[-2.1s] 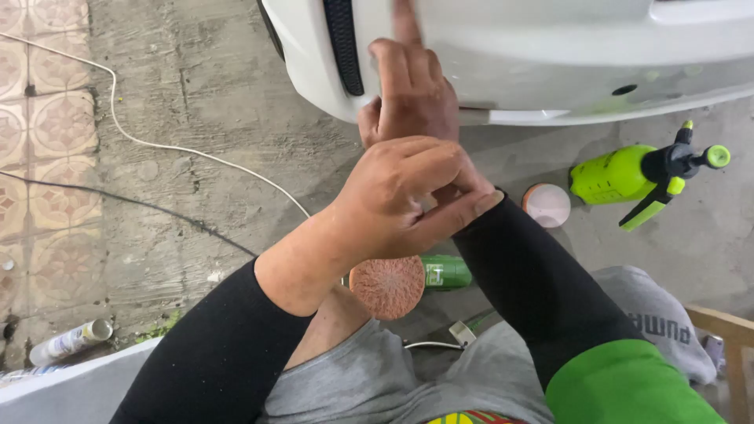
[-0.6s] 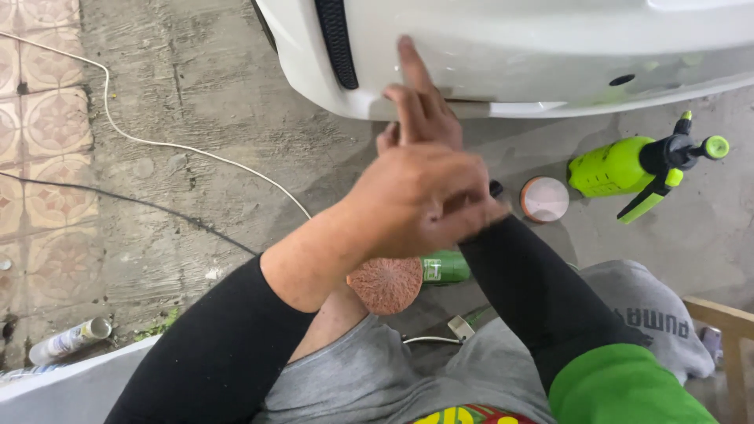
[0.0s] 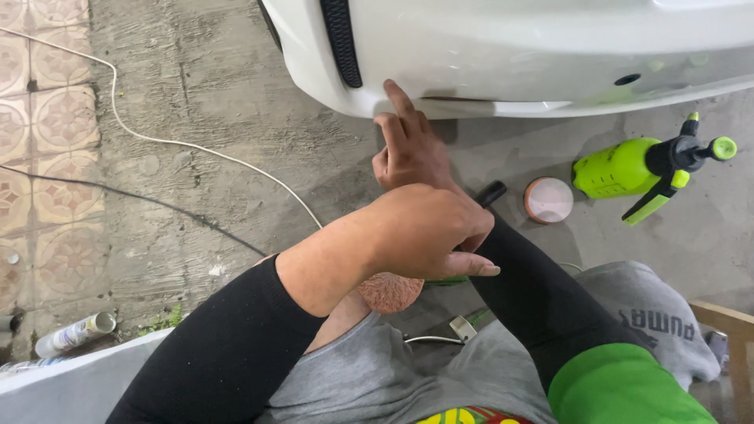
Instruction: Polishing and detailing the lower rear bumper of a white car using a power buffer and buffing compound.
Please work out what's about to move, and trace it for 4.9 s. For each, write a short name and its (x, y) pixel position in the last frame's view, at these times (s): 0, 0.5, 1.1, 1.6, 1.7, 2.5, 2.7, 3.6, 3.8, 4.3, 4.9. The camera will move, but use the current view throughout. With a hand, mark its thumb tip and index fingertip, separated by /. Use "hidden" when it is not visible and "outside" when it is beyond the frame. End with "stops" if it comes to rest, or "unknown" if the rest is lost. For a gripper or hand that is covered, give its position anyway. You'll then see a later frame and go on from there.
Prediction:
left hand: (488, 275)/(458, 251) (487, 274)/(453, 249) (492, 273)/(457, 248) (489, 271)/(454, 248) (487, 274)/(454, 249) (483, 273)/(449, 249) (482, 276)/(450, 250) (480, 273)/(446, 245) (478, 273)/(442, 247) (457, 262)/(425, 240) (418, 243)/(396, 235)
right hand: (390, 148)/(383, 121) (384, 150)/(377, 116) (418, 123)/(410, 93) (429, 102)/(441, 69) (426, 108)/(432, 76) (481, 93)/(502, 69) (501, 86)/(525, 62) (505, 144)/(523, 113) (468, 152)/(482, 128) (433, 162)/(433, 137) (382, 140)/(380, 119)

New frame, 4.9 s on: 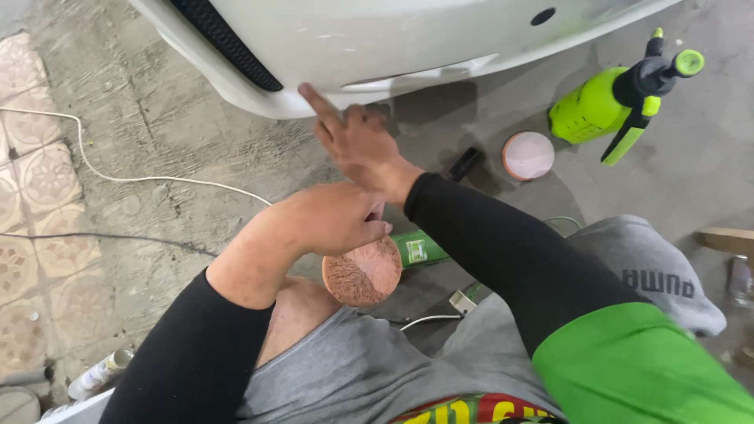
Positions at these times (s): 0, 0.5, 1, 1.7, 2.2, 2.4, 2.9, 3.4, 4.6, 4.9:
lime green pump spray bottle: (607, 100) (607, 100) (631, 109) (631, 117) (528, 195) (450, 222) (375, 277) (333, 205) (262, 217) (251, 190)
left hand: (385, 232)/(364, 228) (399, 232)/(372, 224) (553, 185)/(569, 154) (501, 199)/(505, 172) (326, 192)/(319, 176) (329, 180)/(318, 161) (314, 178)/(302, 150) (280, 162)/(300, 143) (298, 173)/(302, 154) (288, 178)/(306, 151)
right hand: (342, 133)/(334, 111) (382, 146)/(381, 131) (586, 111)/(605, 103) (638, 94)/(639, 97) (544, 135)/(559, 168) (472, 186)/(494, 201) (410, 247)/(425, 243) (389, 197)/(395, 176) (301, 162)/(301, 143) (398, 193)/(384, 174)

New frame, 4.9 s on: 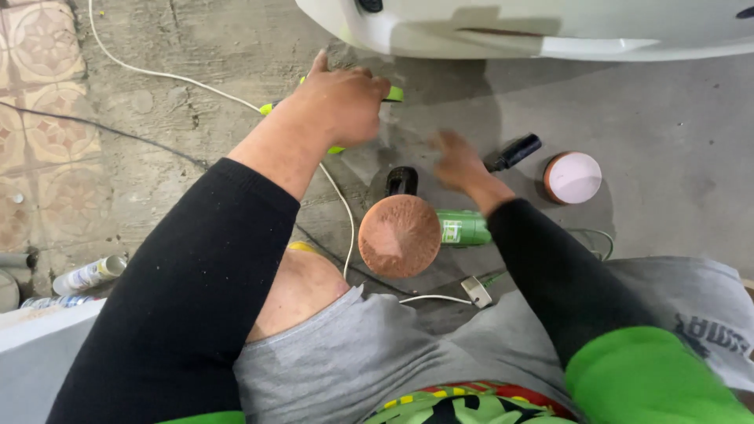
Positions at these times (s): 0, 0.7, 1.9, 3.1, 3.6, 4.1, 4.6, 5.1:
green power buffer with orange pad: (426, 231) (424, 219) (460, 96) (532, 80) (510, 125) (406, 110) (437, 108) (580, 109)
left hand: (361, 115)/(381, 92) (382, 95)/(405, 86) (450, 182)/(468, 155) (514, 144)/(481, 94) (468, 183)/(462, 114) (420, 178)/(408, 132) (441, 189)/(402, 123) (480, 215)/(504, 166)
right hand: (443, 163)/(432, 141) (423, 233)/(431, 196) (517, 128)/(498, 122) (513, 146)/(521, 89) (510, 159)/(504, 115) (413, 149)/(438, 101) (442, 144)/(466, 94) (570, 170)/(547, 133)

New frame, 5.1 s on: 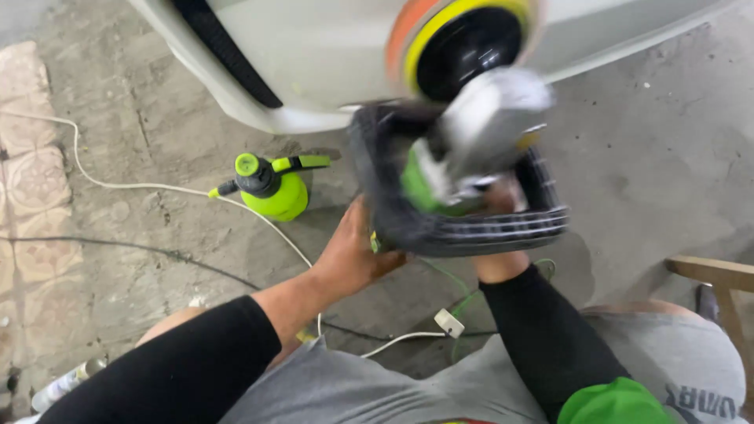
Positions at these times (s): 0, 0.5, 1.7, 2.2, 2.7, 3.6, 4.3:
green power buffer with orange pad: (465, 153) (582, 140) (431, 137) (387, 147) (348, 154) (294, 145) (345, 142)
left hand: (403, 261)/(405, 216) (438, 274)/(413, 228) (353, 259)/(302, 120) (313, 269)/(258, 131) (285, 281)/(219, 150) (250, 274)/(177, 155) (284, 263)/(237, 138)
right hand: (481, 203)/(458, 174) (677, 181)/(548, 129) (441, 175)/(452, 124) (382, 193)/(406, 122) (347, 204)/(357, 133) (300, 195)/(313, 129) (337, 189)/(358, 124)

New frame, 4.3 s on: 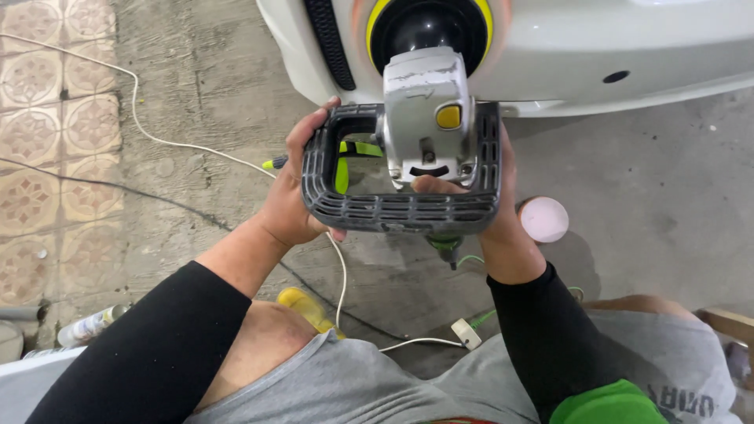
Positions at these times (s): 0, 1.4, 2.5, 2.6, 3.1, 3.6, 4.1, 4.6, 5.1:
green power buffer with orange pad: (428, 135) (455, 134) (364, 114) (371, 115) (425, 144) (539, 143) (534, 141) (539, 146) (625, 148)
left hand: (344, 247)/(318, 114) (399, 271)/(330, 141) (317, 218)/(300, 122) (329, 220)/(308, 124) (387, 237)/(348, 145) (487, 237)/(443, 138) (497, 242)/(447, 158) (505, 243)/(451, 168) (595, 244)/(549, 138)
right hand: (412, 182)/(442, 118) (457, 183)/(476, 101) (367, 163)/(409, 90) (369, 160)/(413, 86) (421, 183)/(450, 117) (538, 196)/(543, 178) (559, 197)/(561, 155) (541, 198)/(549, 174) (649, 169)/(632, 146)

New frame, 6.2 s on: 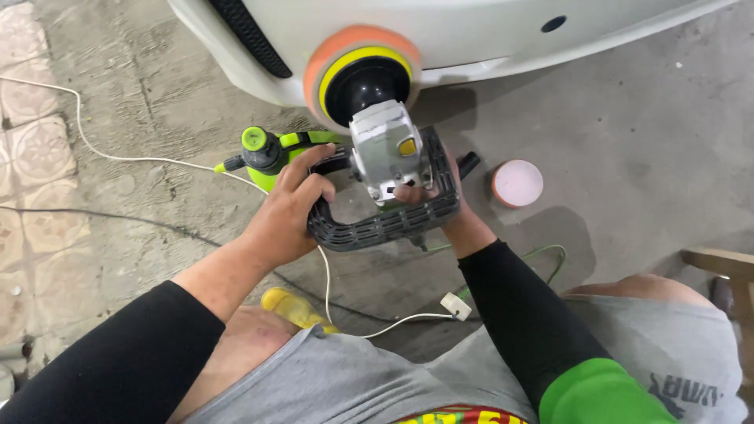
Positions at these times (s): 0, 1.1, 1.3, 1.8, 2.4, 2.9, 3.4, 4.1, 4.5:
green power buffer with orange pad: (389, 159) (470, 154) (461, 155) (426, 160) (339, 160) (328, 147) (310, 121) (319, 135) (341, 149)
left hand: (325, 223)/(328, 196) (408, 219)/(420, 190) (402, 222)/(414, 193) (371, 233)/(370, 178) (315, 251)/(317, 199) (309, 244)/(314, 187) (294, 228)/(295, 166) (308, 233)/(303, 171) (322, 249)/(326, 195)
right hand: (396, 191)/(404, 137) (478, 185)/(480, 144) (467, 185)/(468, 145) (435, 190)/(446, 151) (344, 189)/(367, 143) (338, 178)/(360, 125) (316, 161)/(342, 92) (329, 164)/(349, 101) (352, 175)/(371, 125)

